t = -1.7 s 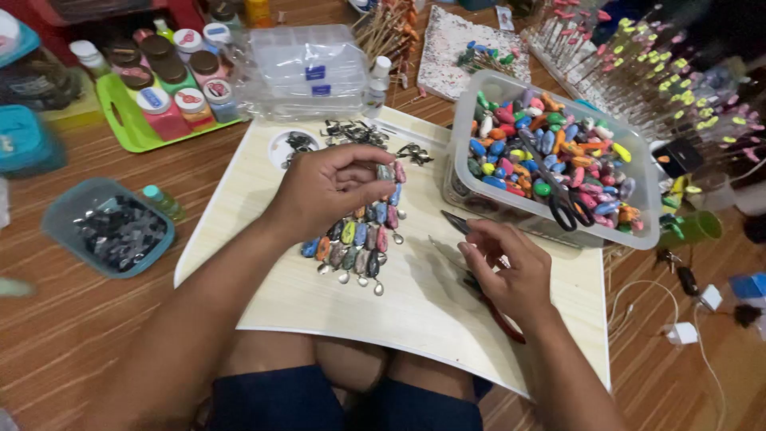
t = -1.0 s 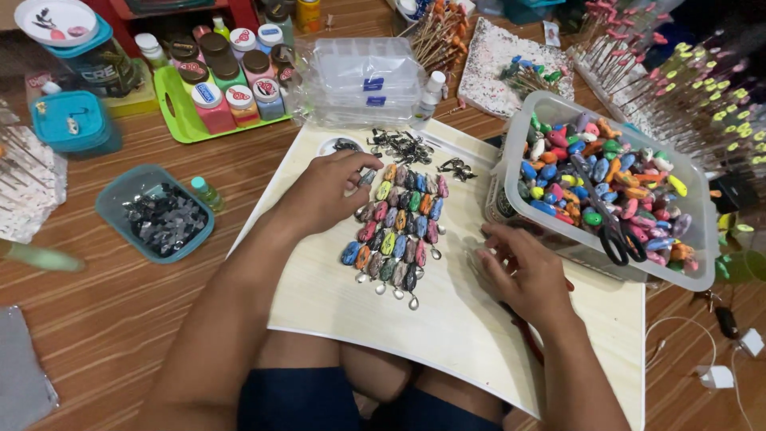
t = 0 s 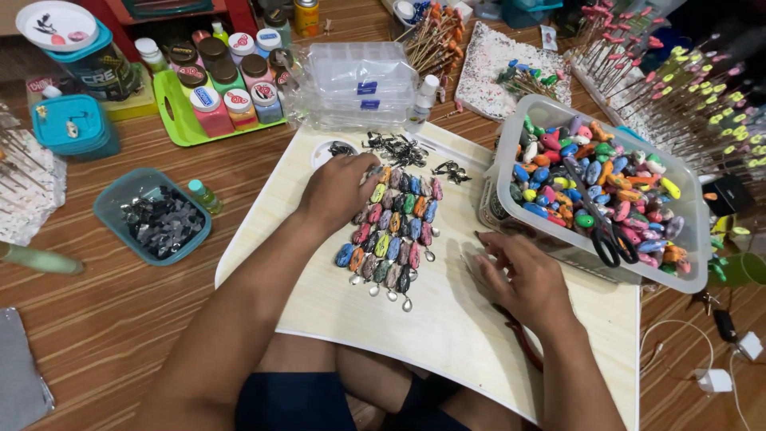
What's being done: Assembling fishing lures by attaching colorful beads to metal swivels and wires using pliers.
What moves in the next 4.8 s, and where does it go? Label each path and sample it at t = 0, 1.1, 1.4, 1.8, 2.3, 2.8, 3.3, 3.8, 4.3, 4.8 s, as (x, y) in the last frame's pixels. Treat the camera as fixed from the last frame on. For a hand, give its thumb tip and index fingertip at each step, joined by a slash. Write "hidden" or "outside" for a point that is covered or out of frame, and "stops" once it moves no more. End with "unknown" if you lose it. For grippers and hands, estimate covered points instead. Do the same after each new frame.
left hand: (372, 179)/(378, 163) (353, 204)/(348, 195) (349, 198)/(349, 191) (363, 193)/(370, 185) (358, 188)/(370, 173) (409, 209)/(418, 205) (408, 222)/(408, 208) (413, 213)/(415, 204) (414, 219)/(410, 210) (410, 211)/(405, 210)
right hand: (484, 260)/(485, 236) (461, 272)/(459, 254) (454, 275)/(455, 263) (452, 274)/(457, 267) (462, 275)/(463, 262) (468, 269)/(467, 256) (465, 266)/(463, 246) (460, 269)/(456, 240) stops

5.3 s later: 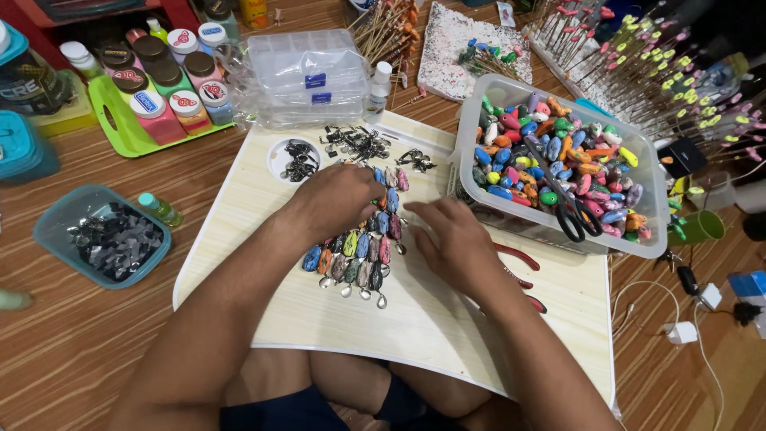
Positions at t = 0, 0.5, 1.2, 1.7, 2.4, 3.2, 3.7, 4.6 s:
green bead lure: hidden hidden (396, 192) (442, 228) (443, 245) (447, 245) (448, 244) (441, 235)
left hand: (371, 208)/(374, 198) (367, 199)/(375, 193) (386, 190)/(405, 177) (431, 227)/(456, 207) (436, 252)/(451, 236) (437, 249)/(453, 225) stops
right hand: (418, 231)/(408, 207) (388, 209)/(388, 196) (405, 197)/(400, 176) (458, 235)/(450, 208) (456, 257)/(460, 239) (445, 262)/(464, 250) (507, 280)/(517, 252) (513, 283)/(503, 268)

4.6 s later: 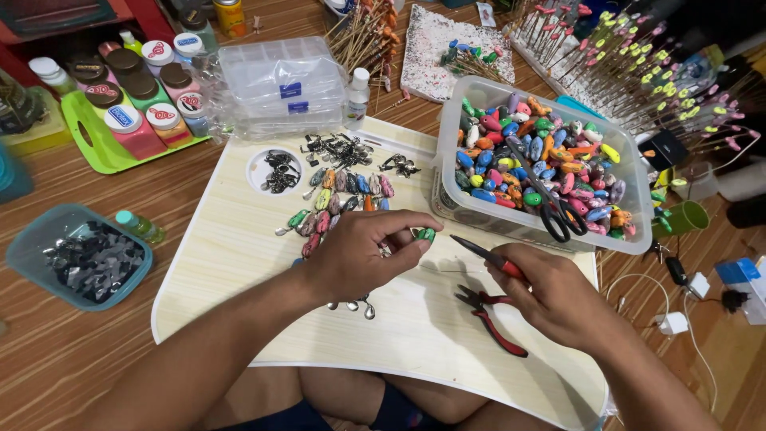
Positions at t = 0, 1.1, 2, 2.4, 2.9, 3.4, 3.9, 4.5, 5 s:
green bead lure: (425, 235) (431, 249) (420, 247) (432, 250) (442, 255) (450, 259) (451, 261) (450, 254) (436, 240)
red-handled needle-nose pliers: (494, 260) (488, 271) (477, 278) (498, 259) (502, 245) (505, 247) (508, 252) (509, 260) (473, 244)
left hand: (419, 246)/(435, 226) (426, 260)/(447, 241) (417, 256)/(438, 238) (425, 265)/(437, 222) (439, 261)/(447, 242) (442, 261)/(453, 245) (440, 262)/(449, 248) (437, 256)/(446, 238) (422, 235)/(437, 219)
right hand: (502, 278)/(491, 264) (491, 288)/(484, 292) (477, 292)/(484, 312) (488, 277)/(486, 285) (459, 274)/(459, 254) (455, 276)/(464, 258) (452, 279)/(463, 263) (454, 270)/(468, 257) (474, 255)/(483, 245)

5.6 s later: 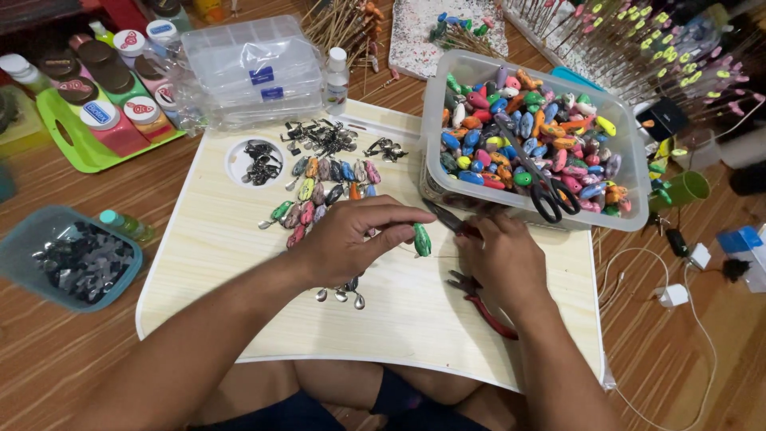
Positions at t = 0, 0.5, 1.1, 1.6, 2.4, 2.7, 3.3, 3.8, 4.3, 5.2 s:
green bead lure: (421, 239) (436, 240) (437, 245) (434, 242) (427, 239) (426, 238) (430, 240) (424, 237) (418, 234) (428, 240)
left hand: (407, 230)/(428, 216) (418, 242)/(432, 225) (423, 249)/(434, 232) (423, 249)/(432, 222) (423, 249)/(424, 232) (421, 245)/(423, 230) (419, 240)/(422, 226) (411, 226)/(426, 216) (421, 263)/(423, 217) (419, 258)/(427, 220)
right hand: (461, 245)/(474, 226) (447, 254)/(449, 235) (448, 255)/(450, 238) (448, 255)/(449, 239) (437, 253)/(439, 241) (435, 253)/(439, 238) (442, 258)/(445, 245) (426, 264)/(435, 230) (430, 258)/(434, 238) (434, 253)/(441, 239)

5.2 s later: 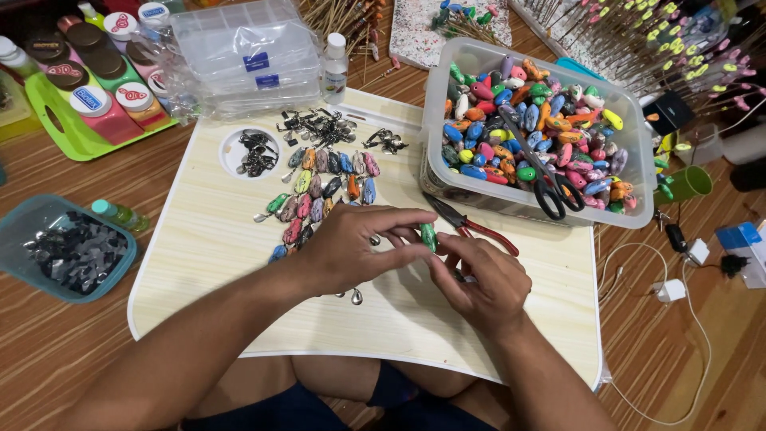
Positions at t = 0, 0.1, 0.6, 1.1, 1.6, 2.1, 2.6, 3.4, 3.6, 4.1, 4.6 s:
green bead lure: (429, 237) (430, 240) (423, 230) (412, 224) (345, 153) (335, 186) (337, 187) stops
left hand: (419, 255)/(428, 216) (414, 236)/(429, 219) (407, 222)/(424, 213) (399, 208)/(419, 201) (345, 163)/(347, 138) (348, 185)/(351, 177) (345, 191)/(362, 189) (332, 181)/(337, 172) (339, 193)/(343, 182) (303, 149)/(306, 140) (286, 129)/(295, 120)
right hand: (435, 250)/(442, 235) (437, 250)/(444, 237) (431, 251)/(444, 236) (419, 257)/(422, 240) (429, 248)/(434, 229) (430, 246)/(434, 228) (433, 244)/(437, 228) (435, 242)/(439, 226) (422, 248)/(422, 229) (407, 254)/(400, 232) (404, 243)/(408, 241)

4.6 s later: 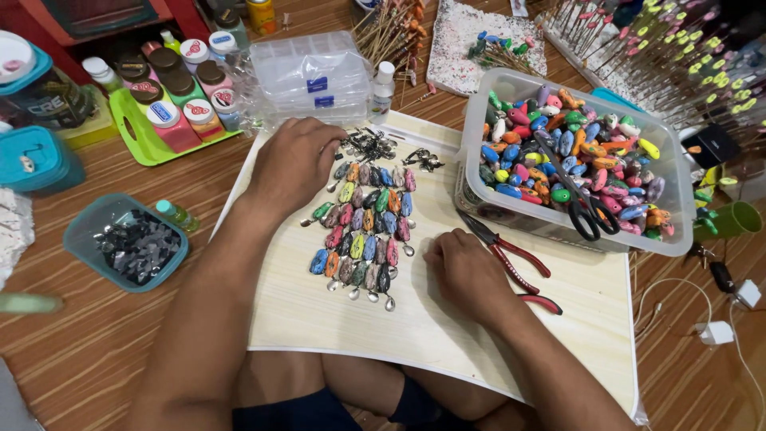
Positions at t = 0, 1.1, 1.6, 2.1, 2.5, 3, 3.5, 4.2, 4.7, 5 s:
thin metal wire: hidden (446, 231) (446, 231) (452, 230) (453, 232) (462, 255) (465, 257) (488, 232) (480, 242) (467, 227)
small metal swivel: hidden hidden hidden hidden (385, 137) (367, 134) hidden hidden (480, 240) (459, 233)
left hand: (335, 146)/(344, 138) (354, 157)/(363, 149) (375, 150)/(376, 154) (383, 141)/(377, 147) (379, 136)/(384, 130) (368, 147)/(368, 144) (377, 155)/(375, 150) (484, 239)/(487, 231) (472, 240)/(478, 231) (458, 228)/(465, 212)
right hand: (435, 257)/(439, 256) (456, 235)/(451, 229) (455, 235)/(451, 228) (458, 237)/(456, 229) (459, 236)/(456, 229) (462, 236)/(458, 228) (461, 237)/(459, 228) (492, 231)/(481, 235) (481, 251)/(480, 248) (489, 258)/(473, 243)

